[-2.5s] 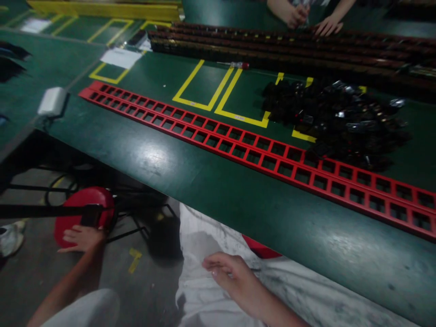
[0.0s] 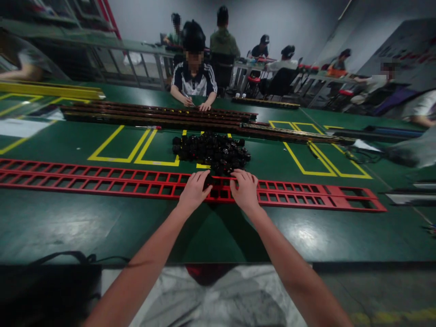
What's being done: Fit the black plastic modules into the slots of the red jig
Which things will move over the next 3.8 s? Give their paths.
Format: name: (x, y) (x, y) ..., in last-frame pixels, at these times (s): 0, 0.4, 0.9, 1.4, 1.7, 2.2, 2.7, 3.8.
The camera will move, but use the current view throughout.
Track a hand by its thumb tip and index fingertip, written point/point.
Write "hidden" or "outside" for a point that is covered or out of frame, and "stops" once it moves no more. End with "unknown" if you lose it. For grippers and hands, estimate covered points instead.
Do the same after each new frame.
right hand: (233, 181)/(229, 176) (217, 183)/(214, 180) (217, 184)/(214, 182) (216, 183)/(214, 182) (216, 181)/(216, 179) (216, 181)/(217, 179) (215, 183)/(214, 177) (216, 185)/(211, 180)

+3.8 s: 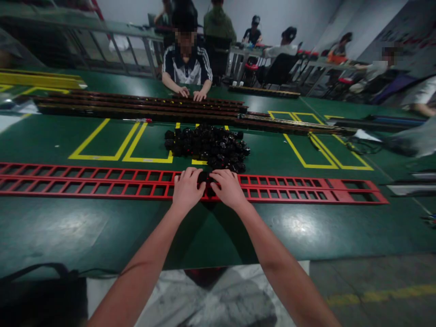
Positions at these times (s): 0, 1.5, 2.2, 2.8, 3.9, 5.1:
black plastic module: hidden hidden (176, 155) (191, 172) (187, 175) (189, 177)
left hand: (203, 181)/(203, 170) (203, 177)/(203, 170) (183, 158)/(183, 153) (197, 177)/(203, 164) (196, 173)/(194, 168) (198, 180)/(193, 172)
right hand: (214, 181)/(208, 175) (219, 170)/(215, 164) stops

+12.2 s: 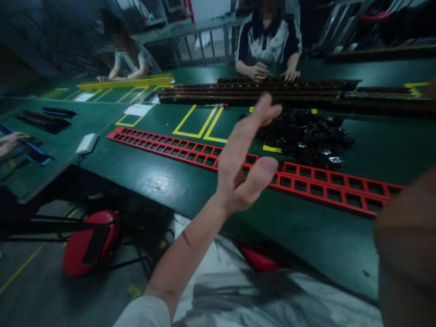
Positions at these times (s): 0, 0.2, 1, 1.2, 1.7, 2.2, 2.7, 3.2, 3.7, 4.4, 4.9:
black plastic module: hidden hidden hidden hidden (299, 159) (310, 158) (307, 160) (300, 167) (298, 165) (294, 164) (299, 165)

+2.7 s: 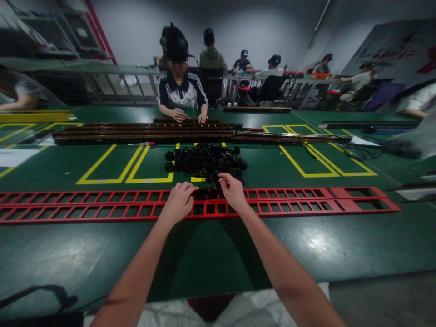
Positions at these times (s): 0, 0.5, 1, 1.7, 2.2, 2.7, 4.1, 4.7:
black plastic module: (219, 185) (217, 192) (215, 190) (213, 190) (216, 190) (213, 192) (175, 193) (177, 194)
left hand: (190, 196)/(199, 189) (187, 200)/(198, 188) (188, 200)/(198, 189) (190, 200)/(199, 191) (190, 200)/(199, 191) (192, 199)/(199, 189) (174, 199)/(179, 188) (173, 199)/(182, 189)
right hand: (222, 181)/(216, 177) (225, 186)/(213, 187) (209, 191)/(210, 186) (207, 188)/(213, 191) (212, 185)/(215, 192) (213, 183)/(215, 190) (220, 181)/(216, 182) (224, 185)/(221, 184)

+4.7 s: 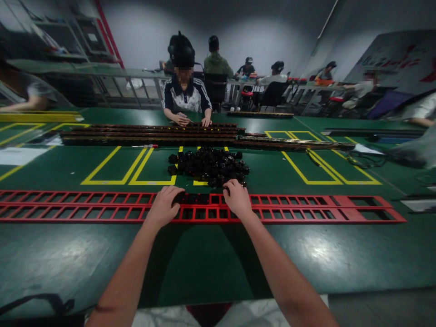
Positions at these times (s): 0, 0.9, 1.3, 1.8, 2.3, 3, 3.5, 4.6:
black plastic module: (227, 190) (225, 193) (222, 194) (222, 194) (221, 196) (225, 194) (218, 197) (213, 197)
left hand: (176, 202)/(184, 192) (180, 199)/(186, 191) (181, 199)/(186, 191) (180, 196)/(184, 193) (181, 196)/(183, 195) (182, 193)/(183, 196) (188, 197)/(193, 191) (202, 208)/(208, 197)
right hand: (226, 189)/(223, 188) (220, 193)/(220, 190) (219, 196)/(215, 187) (219, 193)/(216, 193) (221, 195)/(215, 195) (220, 193)/(220, 193) (216, 196)/(218, 197) (216, 196)/(212, 192)

